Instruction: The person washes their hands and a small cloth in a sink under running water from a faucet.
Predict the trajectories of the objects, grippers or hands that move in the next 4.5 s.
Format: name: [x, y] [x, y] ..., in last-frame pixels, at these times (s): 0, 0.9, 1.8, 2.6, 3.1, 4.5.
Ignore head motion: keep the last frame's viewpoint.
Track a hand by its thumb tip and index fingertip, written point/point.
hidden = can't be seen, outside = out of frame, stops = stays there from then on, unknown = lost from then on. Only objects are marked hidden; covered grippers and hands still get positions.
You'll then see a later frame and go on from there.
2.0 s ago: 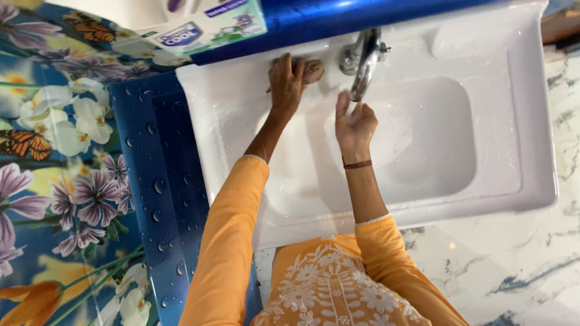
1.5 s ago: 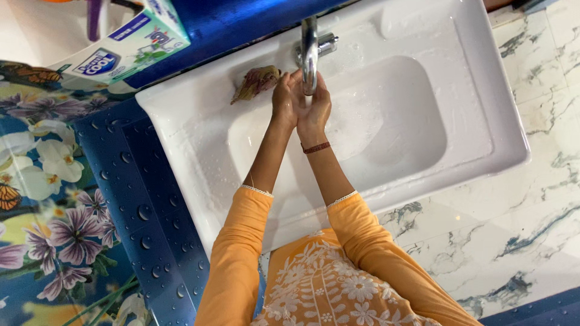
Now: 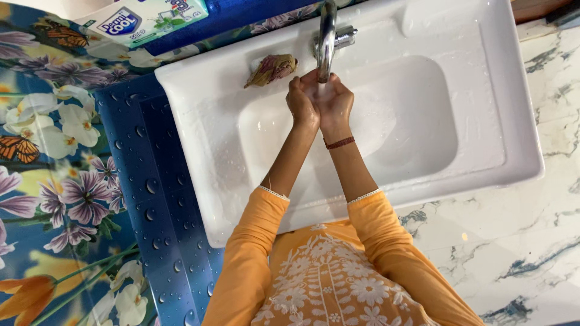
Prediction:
left hand: [295, 76]/[317, 69] [330, 9]/[335, 2] [292, 105]/[309, 96] [310, 97]/[321, 98] [312, 114]/[320, 112] [305, 34]/[338, 48]
right hand: [334, 80]/[330, 80] [340, 12]/outside [328, 102]/[320, 100] [358, 35]/[356, 28] [361, 60]/[361, 47] [351, 71]/[350, 60]

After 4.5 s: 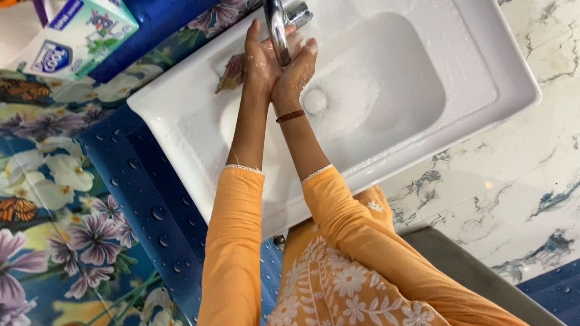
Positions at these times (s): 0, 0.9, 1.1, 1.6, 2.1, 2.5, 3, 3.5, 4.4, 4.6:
left hand: [253, 23]/[293, 29] [282, 12]/[321, 24] [285, 13]/[325, 25] [276, 48]/[289, 46] [266, 96]/[267, 89] [270, 120]/[256, 124] [310, 119]/[299, 135] [336, 126]/[320, 144] [312, 189]/[303, 178] [304, 221]/[295, 215]
right hand: [310, 50]/[309, 39] [320, 41]/[330, 28] [320, 41]/[334, 27] [308, 48]/[304, 35] [292, 70]/[272, 79] [278, 76]/[264, 98] [299, 76]/[295, 102] [315, 77]/[311, 110] [311, 156]/[306, 166] [301, 196]/[296, 204]

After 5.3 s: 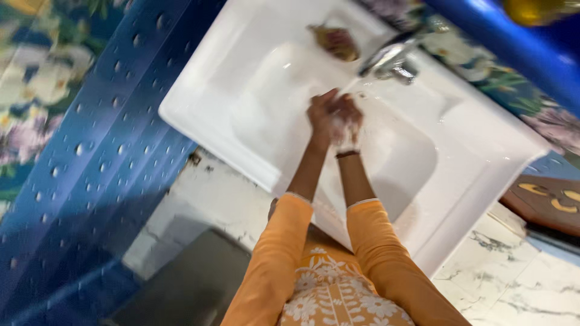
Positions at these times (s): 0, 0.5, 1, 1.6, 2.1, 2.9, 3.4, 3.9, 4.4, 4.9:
chrome faucet knob: [405, 72] [405, 72] [405, 72] [405, 72] [415, 89] [405, 99] stops
left hand: [317, 99]/[334, 96] [330, 86]/[343, 87] [232, 96]/[243, 93] [335, 109]/[339, 108] [339, 105]/[346, 109] [325, 89]/[339, 87] [218, 109]/[232, 109] [146, 70]/[156, 66] [174, 90]/[186, 88] [342, 73]/[342, 93]
right hand: [354, 105]/[349, 102] [358, 93]/[351, 88] [249, 96]/[240, 91] [421, 104]/[445, 93] [427, 89]/[425, 89] [363, 100]/[355, 90] [245, 109]/[232, 100] [169, 114]/[163, 95] [244, 55]/[255, 42] [341, 96]/[342, 88]

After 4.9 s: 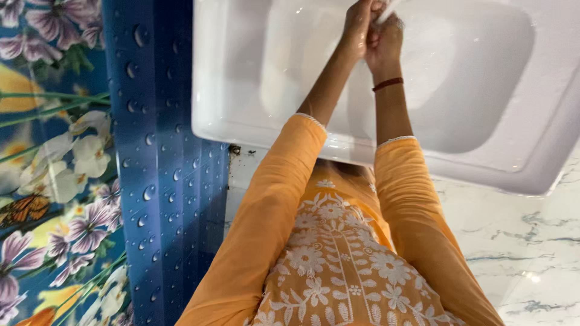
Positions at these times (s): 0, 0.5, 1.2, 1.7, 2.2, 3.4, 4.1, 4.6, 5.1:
left hand: outside/[376, 13] [370, 11]/[372, 22] [384, 26]/[395, 29] [336, 19]/[358, 6] [430, 61]/[444, 74] [436, 36]/[441, 43] [418, 43]/[417, 49] [436, 24]/[451, 12] outside
right hand: [380, 18]/[377, 9] [375, 24]/[375, 12] [368, 38]/[362, 38] [386, 23]/[377, 14] [478, 90]/[472, 93] [554, 129]/outside [555, 22]/outside [459, 35]/[457, 33] [478, 19]/[469, 5]

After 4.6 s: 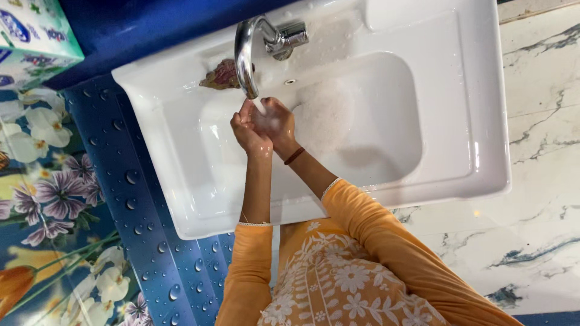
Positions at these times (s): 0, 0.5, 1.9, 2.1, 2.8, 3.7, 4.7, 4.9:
left hand: [233, 115]/[247, 97] [225, 89]/[239, 75] [239, 74]/[251, 58] [249, 77]/[260, 63] [257, 81]/[263, 68] [245, 82]/[259, 75] [243, 108]/[260, 101] [221, 99]/[235, 87]
right hand: [269, 105]/[265, 106] [272, 90]/[260, 83] [246, 84]/[242, 66] [255, 87]/[248, 68] [260, 92]/[253, 73] [270, 116]/[256, 91] [282, 110]/[273, 105] [262, 103]/[252, 103]

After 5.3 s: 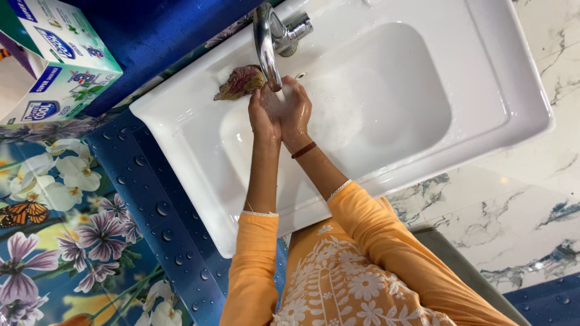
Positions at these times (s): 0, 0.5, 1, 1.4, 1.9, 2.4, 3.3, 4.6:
left hand: [251, 89]/[267, 78] [256, 40]/[280, 35] [263, 45]/[288, 34] [248, 85]/[260, 76] [344, 93]/[353, 88] [487, 84]/[492, 81] [283, 72]/[287, 62] [264, 37]/[283, 33]
right hand: [295, 87]/[286, 81] [294, 52]/[296, 37] [294, 52]/[296, 31] [293, 75]/[283, 77] [385, 101]/[373, 90] [513, 101]/[515, 87] [320, 58]/[310, 55] [290, 38]/[293, 25]

